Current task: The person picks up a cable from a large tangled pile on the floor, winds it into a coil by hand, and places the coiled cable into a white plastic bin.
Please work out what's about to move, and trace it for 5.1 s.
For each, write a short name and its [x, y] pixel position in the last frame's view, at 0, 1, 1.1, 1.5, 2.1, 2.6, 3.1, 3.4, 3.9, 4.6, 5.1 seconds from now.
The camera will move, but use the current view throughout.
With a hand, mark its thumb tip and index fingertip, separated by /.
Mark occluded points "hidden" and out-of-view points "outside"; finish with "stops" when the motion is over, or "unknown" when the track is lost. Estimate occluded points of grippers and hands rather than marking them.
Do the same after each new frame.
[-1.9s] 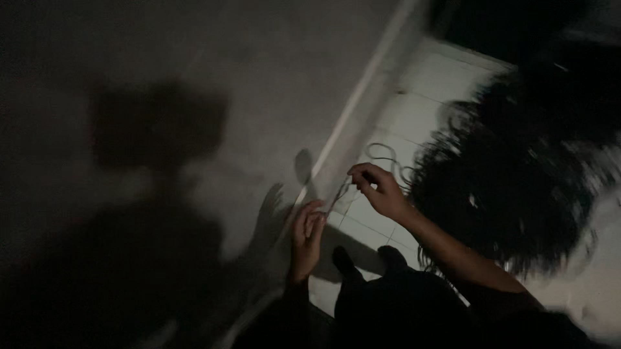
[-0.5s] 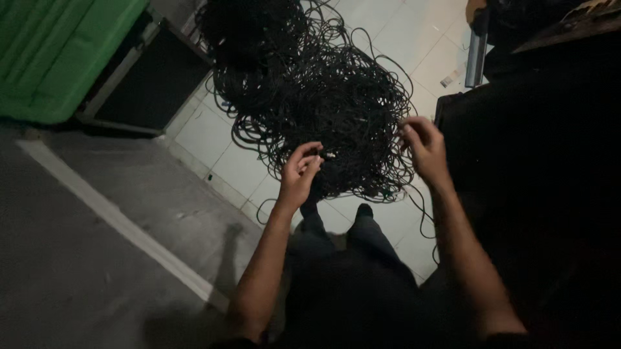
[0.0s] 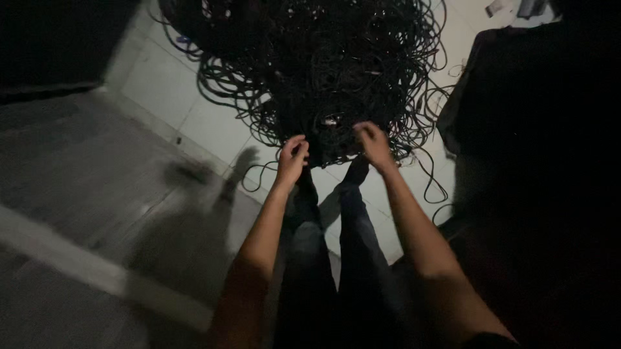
black cable: [330, 141] [348, 161] [335, 161] [353, 123] [499, 94] [467, 95] [450, 89] [454, 52] [473, 77] [486, 53] [455, 69]
left hand: [306, 144]/[303, 137] [301, 121]/[288, 133] [260, 109]/[256, 122] [248, 50]/[259, 60] [500, 46]/[521, 64] [462, 55]/[467, 62] [448, 2]/[437, 28] outside [502, 75]/[504, 86] outside/[501, 8] [497, 6]/[504, 15]
right hand: [358, 130]/[355, 128] [395, 180]/[400, 186] [404, 188]/[407, 194] [456, 167]/[448, 176] [492, 126]/[489, 135] [467, 121]/[465, 132] [456, 141]/[454, 142] [472, 120]/[476, 126] [469, 112]/[472, 102] [486, 109]/[491, 105] [448, 120]/[450, 115]

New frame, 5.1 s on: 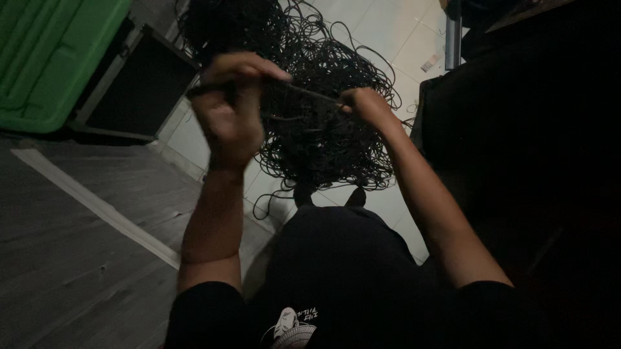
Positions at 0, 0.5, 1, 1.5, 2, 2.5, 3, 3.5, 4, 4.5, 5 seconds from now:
black cable: [296, 88] [331, 84] [377, 67] [373, 64] [388, 72] [335, 90] [330, 88] [314, 71] [340, 80] [314, 56] [294, 48]
left hand: [247, 77]/[264, 71] [328, 77]/[347, 76] [338, 117]/[346, 107] [351, 107]/[357, 100] [349, 127]/[350, 133] [303, 75]/[306, 89] [299, 81]/[295, 95] [258, 49]/[256, 77] [337, 80]/[294, 19] [253, 47]/[217, 9] [242, 36]/[243, 68]
right hand: [340, 107]/[339, 101] [334, 96]/[338, 100] [389, 51]/[391, 81] [386, 53]/[396, 86] [405, 45]/[407, 74] [346, 120]/[346, 123] [361, 106]/[375, 113] [366, 98]/[369, 101] [355, 84]/[367, 98] [369, 99]/[369, 101] [367, 100]/[368, 102]

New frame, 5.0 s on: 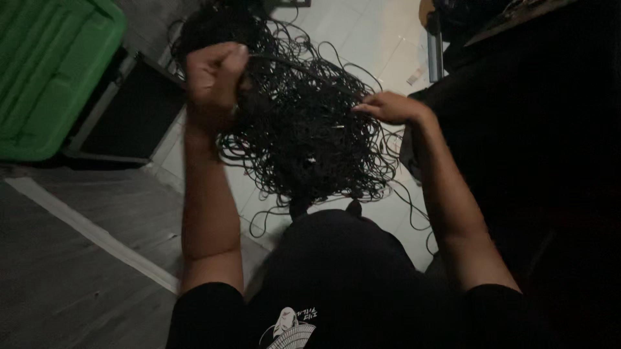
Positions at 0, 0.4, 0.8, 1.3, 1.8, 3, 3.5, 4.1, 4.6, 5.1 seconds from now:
black cable: [286, 65] [336, 105] [311, 88] [327, 61] [332, 86] [353, 77] [340, 84] [251, 84] [308, 69] [319, 77]
left hand: [238, 53]/[239, 83] [340, 110]/[325, 112] [289, 81]/[267, 56] [340, 115]/[332, 86] [297, 76]/[296, 99] [335, 86]/[281, 21] [327, 88]/[317, 100] [207, 56]/[218, 72] [295, 85]/[256, 32] [297, 56]/[300, 74]
right hand: [358, 112]/[359, 114] [346, 118]/[341, 115] [350, 111]/[355, 122] [365, 86]/[375, 100] [360, 110]/[368, 117] [352, 99]/[355, 108] [357, 101]/[359, 103] [312, 122]/[307, 117] [337, 61]/[336, 73] [348, 107]/[331, 94]

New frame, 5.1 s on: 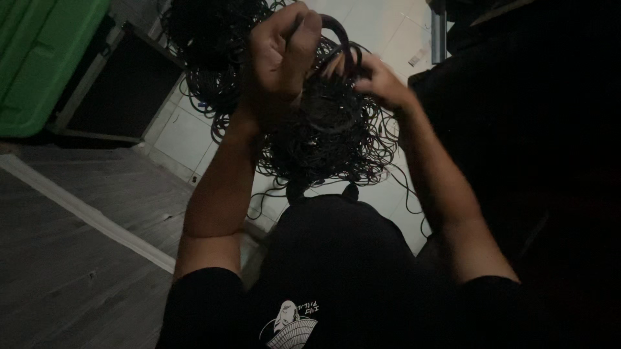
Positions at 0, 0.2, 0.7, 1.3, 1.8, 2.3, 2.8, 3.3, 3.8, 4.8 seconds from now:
black cable: [328, 53] [304, 41] [349, 34] [350, 41] [345, 55] [300, 38] [351, 74] [345, 75] [334, 101] [238, 61]
left hand: [307, 28]/[308, 49] [264, 27]/[275, 25] [199, 31]/outside [352, 47]/[362, 39] [279, 4]/outside unknown
right hand: [356, 88]/[339, 74] [337, 116]/[326, 93] [347, 47]/[351, 60] [410, 31]/[373, 46] [321, 105]/[322, 92] [343, 80]/[332, 94] [387, 26]/[363, 42] [389, 48]/[376, 56] [331, 97]/[326, 87] [354, 138]/[363, 143]

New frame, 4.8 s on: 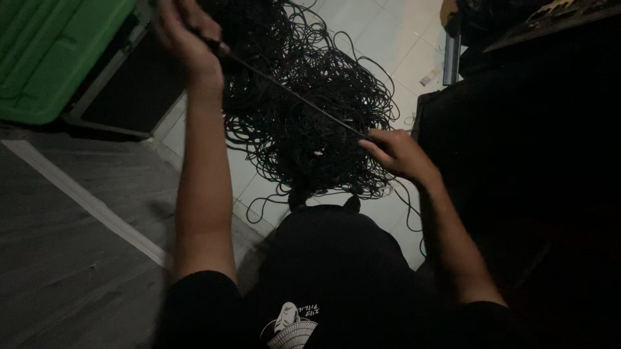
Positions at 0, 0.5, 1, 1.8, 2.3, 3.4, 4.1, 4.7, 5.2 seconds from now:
black cable: [252, 63] [294, 89] [333, 120] [227, 52] [350, 141] [265, 55] [341, 119] [293, 84] [202, 23]
left hand: [159, 4]/[193, 23] [285, 34]/[293, 45] [319, 85]/[325, 110] [202, 19]/[201, 20] [342, 173]/[327, 189] [240, 28]/[268, 36] [352, 101]/[346, 124] [260, 70]/[282, 104] [217, 13]/[216, 8]
right hand: [362, 144]/[371, 150] [375, 186]/[374, 170] [427, 99]/[406, 93] [379, 126]/[379, 130] [398, 84]/[397, 89] [354, 124]/[347, 111] [353, 104]/[347, 92] [336, 122]/[329, 115] [354, 143]/[350, 137]

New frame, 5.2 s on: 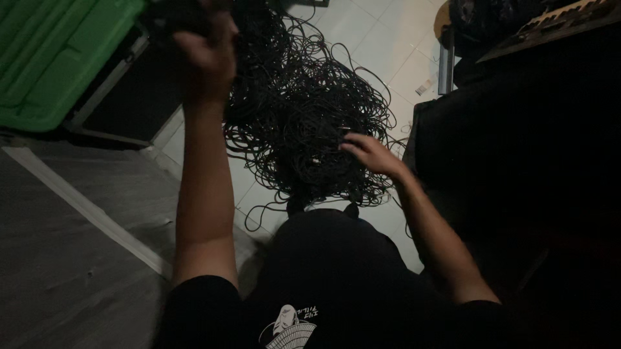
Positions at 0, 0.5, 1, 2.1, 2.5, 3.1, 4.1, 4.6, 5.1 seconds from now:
black cable: [204, 34] [328, 141] [250, 90] [314, 114] [309, 117] [303, 116] [295, 98] [314, 92] [319, 99]
left hand: [218, 25]/[218, 21] [332, 138]/[323, 155] [211, 67]/[243, 91] [305, 105]/[302, 134] [279, 94]/[283, 125] [282, 94]/[295, 129] [272, 90]/[268, 122] [306, 102]/[299, 125] [327, 103]/[328, 121]
right hand: [351, 151]/[347, 145] [446, 63]/[439, 62] [343, 129]/[344, 137] [369, 136]/[358, 122] [372, 117]/[363, 96] [309, 133]/[305, 108] [348, 101]/[349, 97] [348, 97]/[364, 99] [346, 100]/[347, 94]

